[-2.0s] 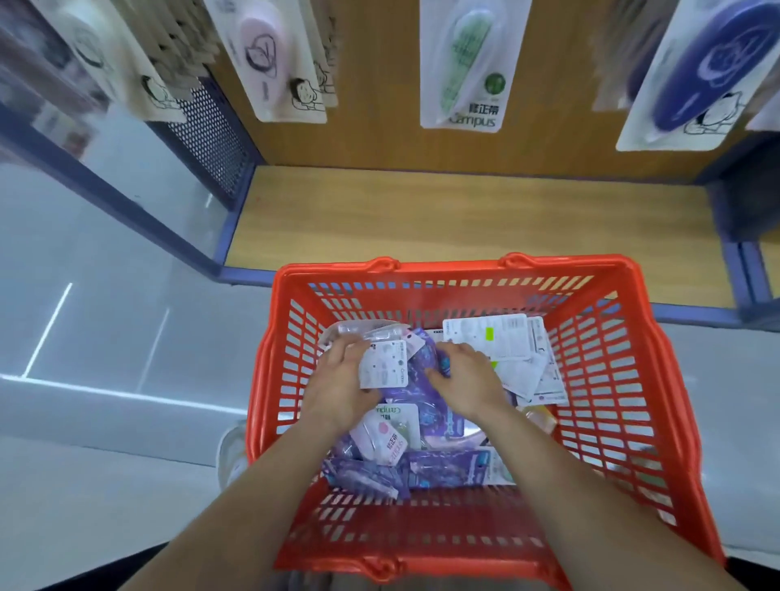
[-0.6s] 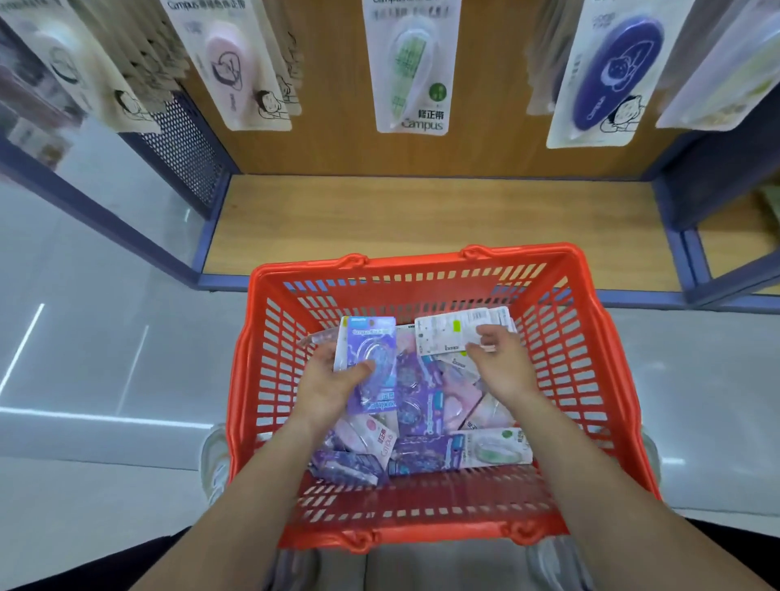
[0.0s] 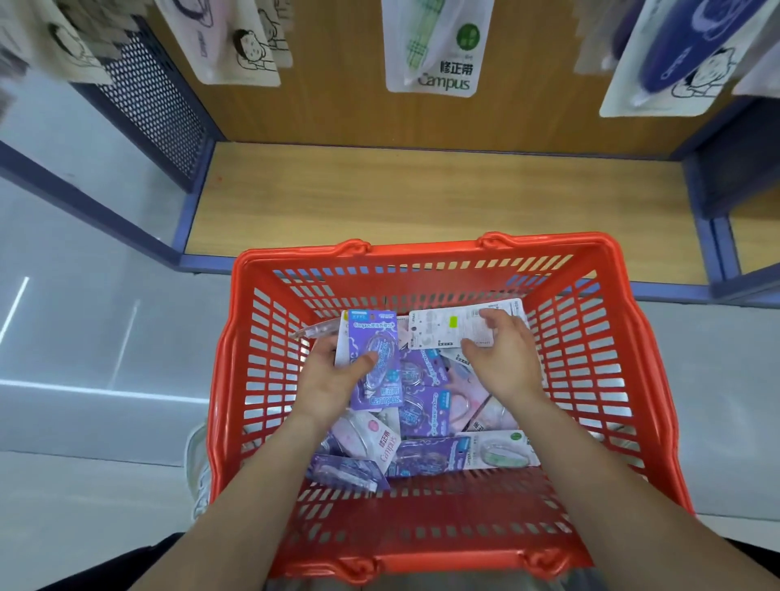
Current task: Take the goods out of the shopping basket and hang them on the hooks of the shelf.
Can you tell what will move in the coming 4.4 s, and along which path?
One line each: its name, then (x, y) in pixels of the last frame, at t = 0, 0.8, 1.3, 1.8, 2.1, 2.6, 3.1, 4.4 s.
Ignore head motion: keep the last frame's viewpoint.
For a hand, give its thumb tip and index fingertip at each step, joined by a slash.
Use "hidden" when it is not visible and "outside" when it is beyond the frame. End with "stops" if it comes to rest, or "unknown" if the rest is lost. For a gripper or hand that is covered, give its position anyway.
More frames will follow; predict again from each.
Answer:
yellow-label correction tape pack: (344, 341) (333, 345) (340, 347) (381, 349) (390, 351) (363, 338) (358, 348) hidden
purple correction tape pack: (374, 358) (365, 362) (371, 366) (399, 368) (402, 381) (371, 359) (366, 365) hidden
white and blue correction tape pack: hidden (413, 384) (415, 387) (443, 371) (429, 374) (400, 356) (394, 369) hidden
purple correction tape pack: (422, 369) (422, 369) (422, 369) (422, 369) (422, 369) (422, 369) (461, 375) hidden
white pack with barcode and yellow sticker: (451, 327) (488, 333) (488, 333) (488, 333) (488, 333) (488, 333) (488, 333) hidden
left hand: (373, 353)/(366, 343) (366, 357)/(354, 347) (372, 362)/(355, 348) (411, 365)/(403, 351) (435, 378)/(410, 349) (402, 356)/(382, 335) (399, 374)/(375, 349) unknown
right hand: (465, 343)/(480, 317) (429, 371)/(426, 374) (406, 389)/(419, 359) (446, 358)/(453, 346) (435, 360)/(447, 367) (458, 358)/(468, 354) (431, 393)/(459, 349) unknown

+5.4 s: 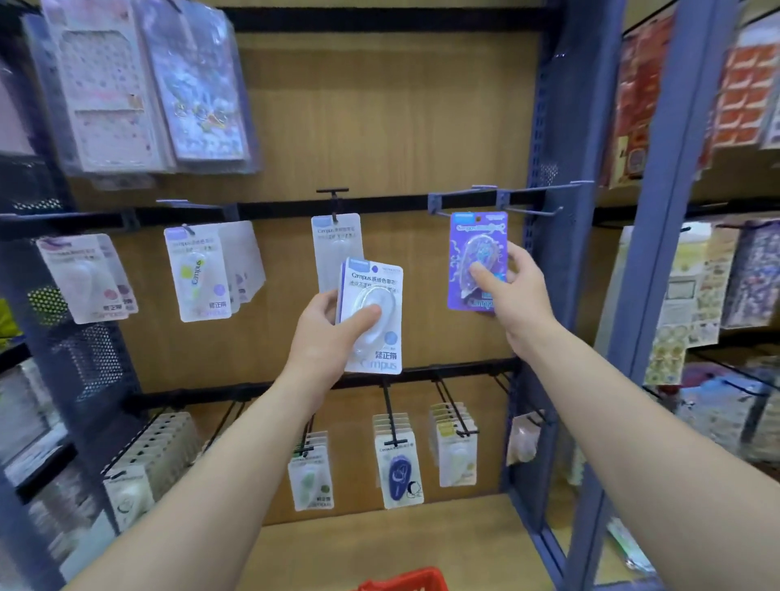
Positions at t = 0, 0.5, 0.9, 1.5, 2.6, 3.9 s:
purple correction tape pack: (341, 299) (351, 288) (344, 290) (313, 295) (273, 306) (472, 254)
white and blue correction tape pack: (372, 317) (379, 310) (372, 313) (352, 308) (353, 260) (341, 257)
purple correction tape pack: (478, 261) (473, 244) (459, 253) (440, 251) stops
left hand: (377, 305)/(363, 289) (385, 297)/(369, 277) (376, 299)/(357, 280) (341, 294)/(327, 285) (262, 290)/(244, 277) (373, 277)/(360, 254)
right hand: (472, 265)/(486, 248) (474, 244)/(476, 234) (462, 252)/(469, 239) (353, 312)/(364, 308) (347, 254)/(358, 248) (488, 234)/(482, 233)

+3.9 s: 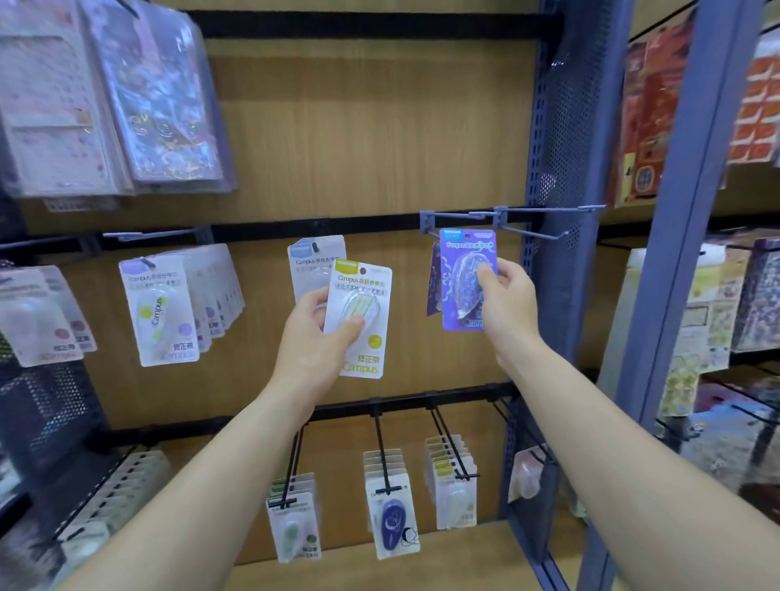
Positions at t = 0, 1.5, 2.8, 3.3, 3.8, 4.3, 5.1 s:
yellow-label correction tape pack: (358, 319) (167, 353) (371, 557) (462, 514) (464, 510) (463, 501) (463, 501)
left hand: (358, 316)/(344, 289) (130, 358)/(134, 328) outside/(277, 568) outside/(345, 562) outside/(349, 562) outside/(354, 572) outside
right hand: (487, 264)/(481, 261) (236, 361)/(252, 350) (374, 569)/(379, 558) (474, 517)/(471, 510) (477, 516)/(471, 496) (466, 544)/(485, 528) outside

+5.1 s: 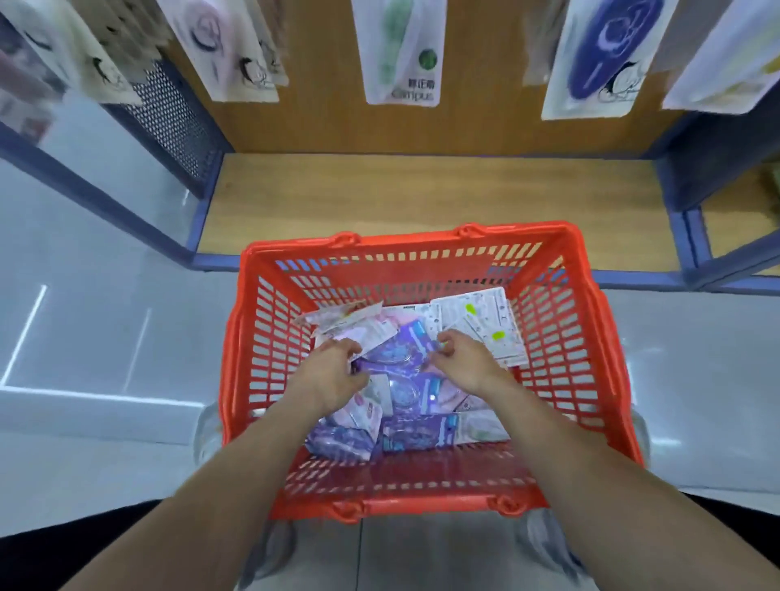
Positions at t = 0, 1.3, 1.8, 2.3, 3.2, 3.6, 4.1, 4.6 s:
purple correction tape pack: (400, 350) (460, 327) (423, 341) (383, 338) (399, 334) (390, 315) (391, 255) outside
purple correction tape pack: (413, 395) (406, 337) (392, 326) (361, 326) (385, 347) (381, 319) hidden hidden
purple correction tape pack: (418, 431) (418, 431) (418, 431) (418, 431) (431, 339) (422, 319) (457, 253) hidden
left hand: (367, 371)/(357, 349) (423, 354)/(396, 336) (411, 325)/(405, 324) (390, 339)/(378, 320) (414, 342)/(406, 320) (415, 327)/(400, 307) (426, 283)/(410, 252) outside
right hand: (430, 355)/(437, 343) (480, 332)/(480, 327) (441, 322)/(446, 333) (441, 417)/(436, 403) (422, 315)/(438, 314) (437, 290)/(451, 293) (449, 272)/(453, 249) outside

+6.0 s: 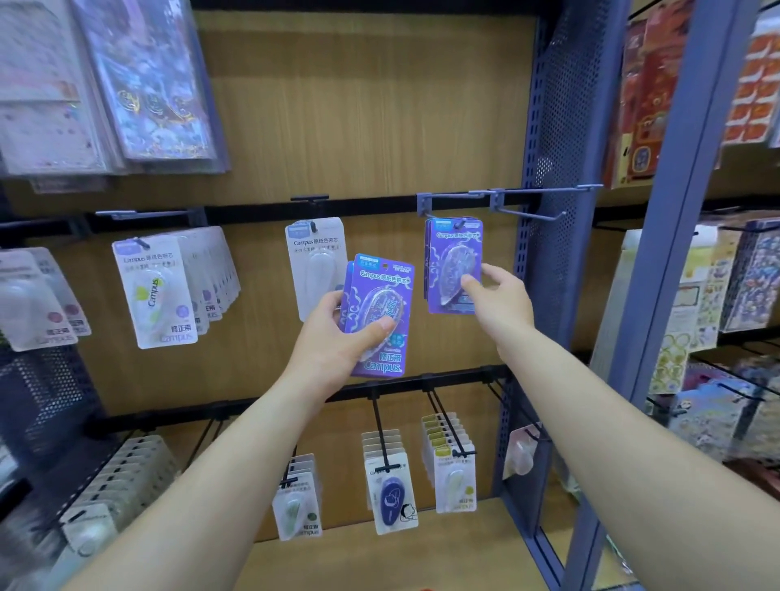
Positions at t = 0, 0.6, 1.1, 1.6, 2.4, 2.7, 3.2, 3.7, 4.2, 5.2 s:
purple correction tape pack: (379, 316) (454, 281) (461, 266) (481, 296) hidden hidden hidden hidden hidden hidden
purple correction tape pack: (349, 299) (397, 304) (396, 293) (461, 261) (456, 261) (462, 265) hidden hidden hidden hidden
purple correction tape pack: (455, 266) (455, 223) (455, 223) hidden hidden hidden hidden hidden hidden hidden
left hand: (392, 316)/(363, 299) (402, 297)/(391, 288) (399, 284)/(385, 275) (464, 256)/(442, 239) (455, 276)/(423, 263) (381, 452)/(364, 417) outside outside outside outside
right hand: (465, 270)/(476, 260) (456, 279)/(455, 268) (470, 253)/(463, 245) (499, 283)/(501, 281) (472, 327)/(478, 317) (428, 421)/(438, 398) outside outside outside outside

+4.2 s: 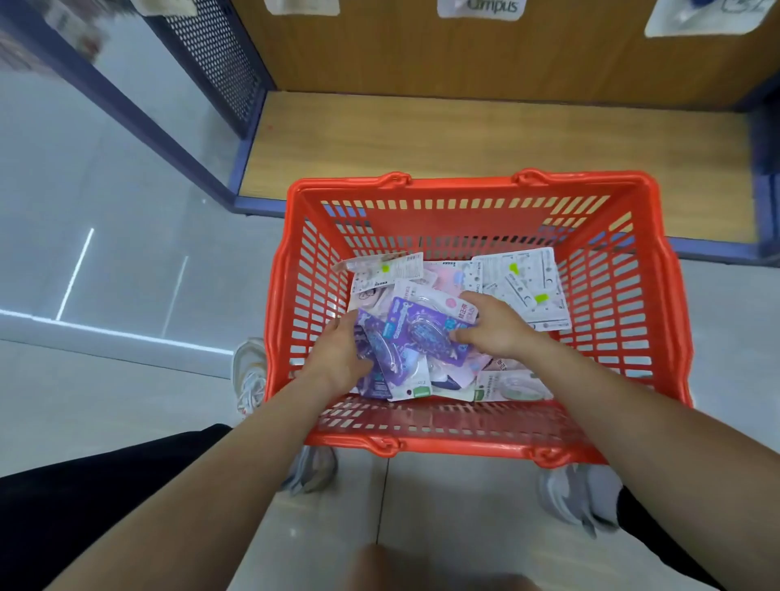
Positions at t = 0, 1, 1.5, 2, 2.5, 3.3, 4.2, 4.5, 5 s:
purple correction tape pack: (385, 349) (423, 340) (417, 314) (436, 305) (435, 322) (393, 323) (375, 289) (315, 280) (249, 289)
purple correction tape pack: (428, 330) (453, 299) (469, 294) (478, 279) (471, 285) (414, 282) (389, 311) (332, 323) (234, 286)
pink-label correction tape pack: (436, 301) (459, 274) (462, 267) (467, 250) (457, 264) (446, 299) (417, 277) (352, 268) (289, 280)
purple correction tape pack: (372, 384) (372, 384) (372, 384) (372, 384) (372, 384) (372, 384) (372, 384) (372, 384) (375, 340)
left hand: (366, 364)/(356, 312) (431, 330)/(417, 294) (420, 316)/(414, 291) (440, 303)/(434, 287) (443, 318)/(441, 298) (405, 306)/(387, 294) (390, 270)/(386, 261) (365, 272)/(334, 246) (299, 280)/(259, 246)
right hand: (452, 334)/(448, 309) (467, 297)/(467, 295) (474, 284)/(476, 277) (470, 265)/(468, 273) (476, 270)/(470, 283) (446, 292)/(459, 255) (418, 294)/(430, 281) (357, 288)/(380, 278) (377, 336)/(397, 300)

